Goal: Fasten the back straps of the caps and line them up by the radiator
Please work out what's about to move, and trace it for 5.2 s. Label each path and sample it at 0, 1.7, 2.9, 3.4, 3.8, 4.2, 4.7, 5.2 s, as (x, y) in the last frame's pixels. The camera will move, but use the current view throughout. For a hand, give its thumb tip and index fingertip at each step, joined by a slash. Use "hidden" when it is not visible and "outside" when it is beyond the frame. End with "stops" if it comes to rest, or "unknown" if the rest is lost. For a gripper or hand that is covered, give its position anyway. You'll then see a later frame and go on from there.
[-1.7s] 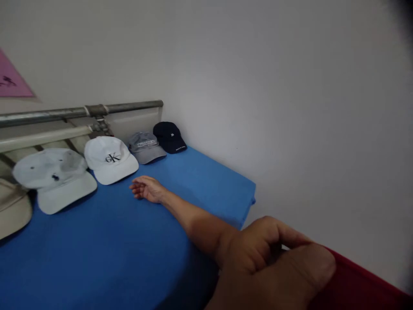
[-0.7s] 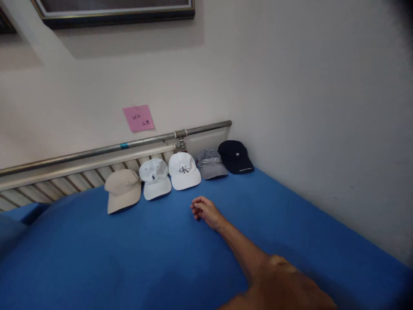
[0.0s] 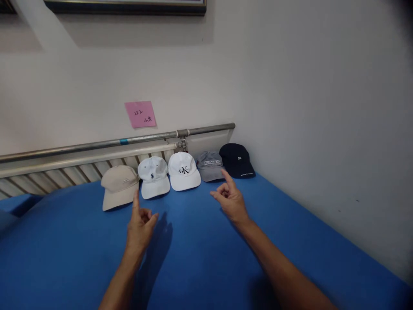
black cap: (237, 160) (242, 153) (185, 234) stops
left hand: (159, 212)/(137, 192) (180, 224)/(178, 218) (165, 244)/(173, 225) (175, 243)/(180, 240) (177, 247)/(180, 249) (175, 245)/(179, 245) (177, 245)/(180, 250) (183, 253)/(187, 245)
right hand: (211, 192)/(219, 169) (248, 176)/(248, 177) (192, 236)/(188, 237) (191, 232)/(188, 230) (189, 238)/(187, 236) (197, 237)/(185, 234) (187, 247)/(187, 250) (196, 243)/(188, 242)

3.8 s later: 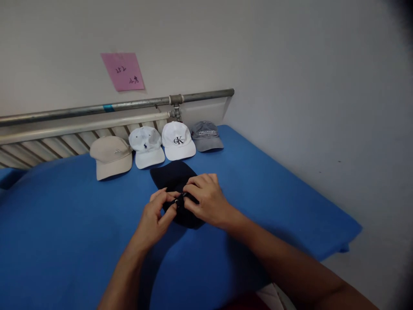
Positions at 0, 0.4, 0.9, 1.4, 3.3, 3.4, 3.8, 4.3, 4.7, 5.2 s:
black cap: (180, 192) (182, 193) (182, 192) (182, 193) outside stops
beige cap: (112, 156) (112, 156) (112, 156) (112, 156) (112, 156) (112, 156) (112, 156) (107, 158) (194, 174) (183, 204)
right hand: (186, 196)/(185, 195) (194, 194)/(183, 192) (185, 203)/(185, 204) (193, 199)/(185, 199) (208, 168)/(210, 171) (208, 170)/(209, 171) (205, 167)/(207, 168) (201, 171)/(200, 173) (195, 198)/(195, 197) (193, 201)/(196, 202)

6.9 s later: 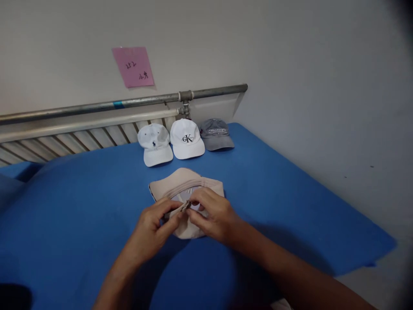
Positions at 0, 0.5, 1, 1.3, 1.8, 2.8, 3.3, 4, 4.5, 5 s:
beige cap: (187, 201) (187, 203) (187, 203) (186, 206) (185, 208) (164, 208) hidden outside stops
white cap with polo logo: (155, 144) (155, 144) (155, 144) (155, 144) (155, 144) (155, 144) (155, 144) (155, 144) (155, 154) (166, 168)
left hand: (181, 212)/(186, 207) (184, 210)/(189, 209) (179, 207)/(189, 211) (184, 213)/(191, 207) (184, 212)/(190, 210) (138, 211)/(140, 207) outside (148, 167)/(150, 166) (144, 176)/(140, 174) (161, 185)/(156, 174)
right hand: (192, 209)/(190, 208) (200, 204)/(193, 205) (190, 209)/(188, 212) (196, 207)/(193, 208) (198, 206)/(186, 202) unknown

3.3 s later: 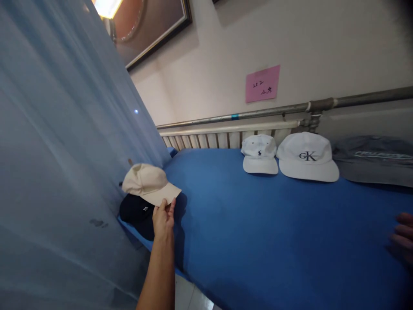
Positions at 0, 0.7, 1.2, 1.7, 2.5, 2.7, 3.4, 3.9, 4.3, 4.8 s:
beige cap: (150, 183) (197, 191) stops
white cap with polo logo: (259, 154) (259, 154) (264, 163) (280, 178) (339, 235) (346, 228) (339, 230) (340, 230) (341, 232) (343, 234)
left hand: (167, 197)/(163, 198) (252, 173)/(253, 173) (249, 179)/(246, 175) (273, 193)/(268, 182) (312, 228)/(322, 224) (319, 233)/(333, 227) (325, 245)/(339, 239) (316, 239)/(328, 229) (312, 240)/(324, 233) (316, 237)/(322, 241)

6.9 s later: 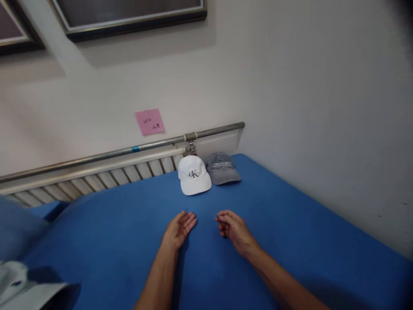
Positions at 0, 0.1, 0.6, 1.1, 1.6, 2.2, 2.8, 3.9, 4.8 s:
white CK cap: (194, 175) (194, 175) (190, 182) (194, 244) (200, 245) (203, 245) (201, 248) (36, 233) (60, 260)
left hand: (185, 211)/(187, 210) (189, 194)/(191, 194) (184, 205)/(180, 200) (164, 228)/(167, 216) (179, 244)/(183, 241) (197, 253)/(202, 250) (194, 263)/(199, 254) (47, 260)/(46, 260) (199, 230)/(197, 225)
right hand: (220, 217)/(219, 216) (220, 215)/(219, 214) (223, 211)/(220, 204) (214, 228)/(217, 229) (230, 213)/(227, 206) (207, 248)/(199, 242) (207, 245)/(201, 248) (244, 201)/(242, 204) (236, 188)/(237, 188)

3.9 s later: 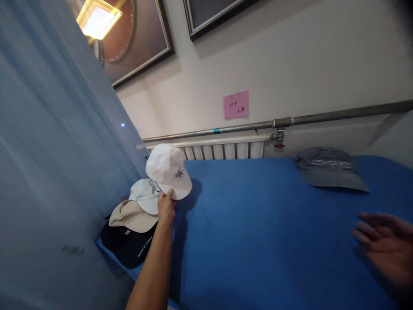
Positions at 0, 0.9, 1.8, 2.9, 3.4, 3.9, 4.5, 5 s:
white CK cap: (168, 171) (175, 191) stops
gray cap with lettering: (330, 168) (330, 168) (269, 198) (277, 233) (283, 231) (281, 231) stops
left hand: (173, 187)/(172, 187) (283, 220)/(280, 215) (250, 199)/(254, 194) (280, 268)/(287, 261) (302, 249)/(309, 244) (298, 244)/(300, 244) (287, 229)/(290, 242) (297, 246)/(297, 246)
right hand: (382, 216)/(375, 218) (358, 198)/(360, 199) (328, 224)/(325, 220) (331, 286)/(297, 256) (323, 238)/(313, 235) (311, 248)/(300, 243) (304, 240)/(293, 240) (304, 245)/(300, 248)

